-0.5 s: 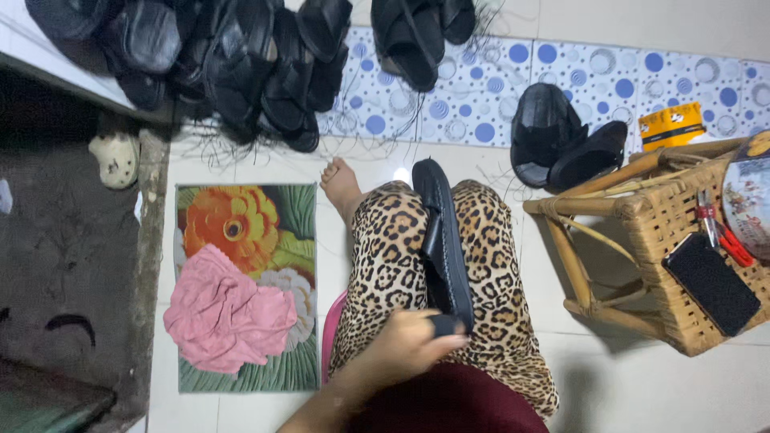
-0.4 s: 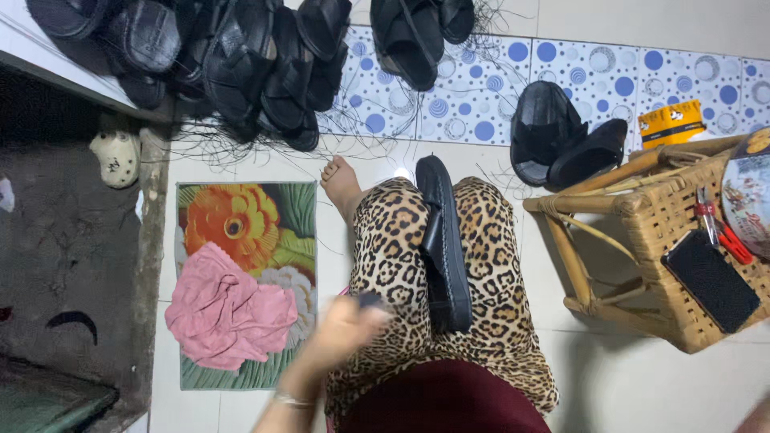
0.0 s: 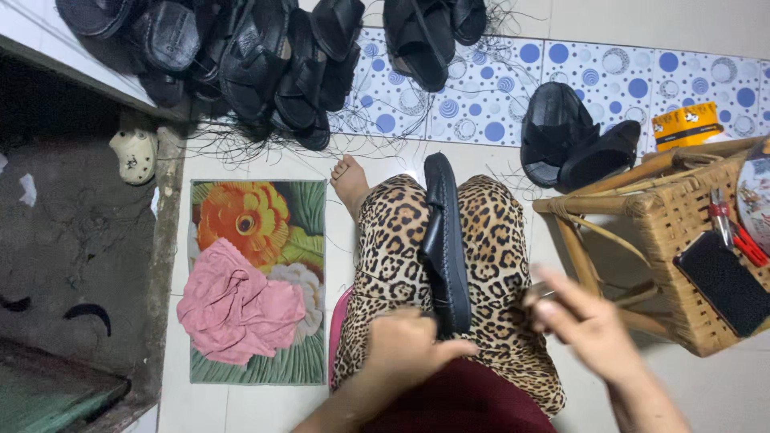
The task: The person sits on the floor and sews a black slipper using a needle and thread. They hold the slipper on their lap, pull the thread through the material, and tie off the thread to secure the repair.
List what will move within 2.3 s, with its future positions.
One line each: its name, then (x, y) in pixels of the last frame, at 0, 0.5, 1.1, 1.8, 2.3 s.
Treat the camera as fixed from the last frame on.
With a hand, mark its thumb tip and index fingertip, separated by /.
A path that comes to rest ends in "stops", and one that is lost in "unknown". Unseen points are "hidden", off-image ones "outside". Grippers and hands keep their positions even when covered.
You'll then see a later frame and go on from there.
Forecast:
sewing awl needle: (538, 297) (443, 313) hidden hidden (467, 311)
left hand: (475, 353)/(419, 343) (433, 334)/(396, 343) (445, 337)/(412, 339) (449, 338)/(422, 350) (409, 307)/(397, 341)
right hand: (543, 308)/(537, 268) (466, 334)/(443, 311) (459, 329)/(436, 309) (443, 318)/(446, 313) (469, 324)/(463, 283)

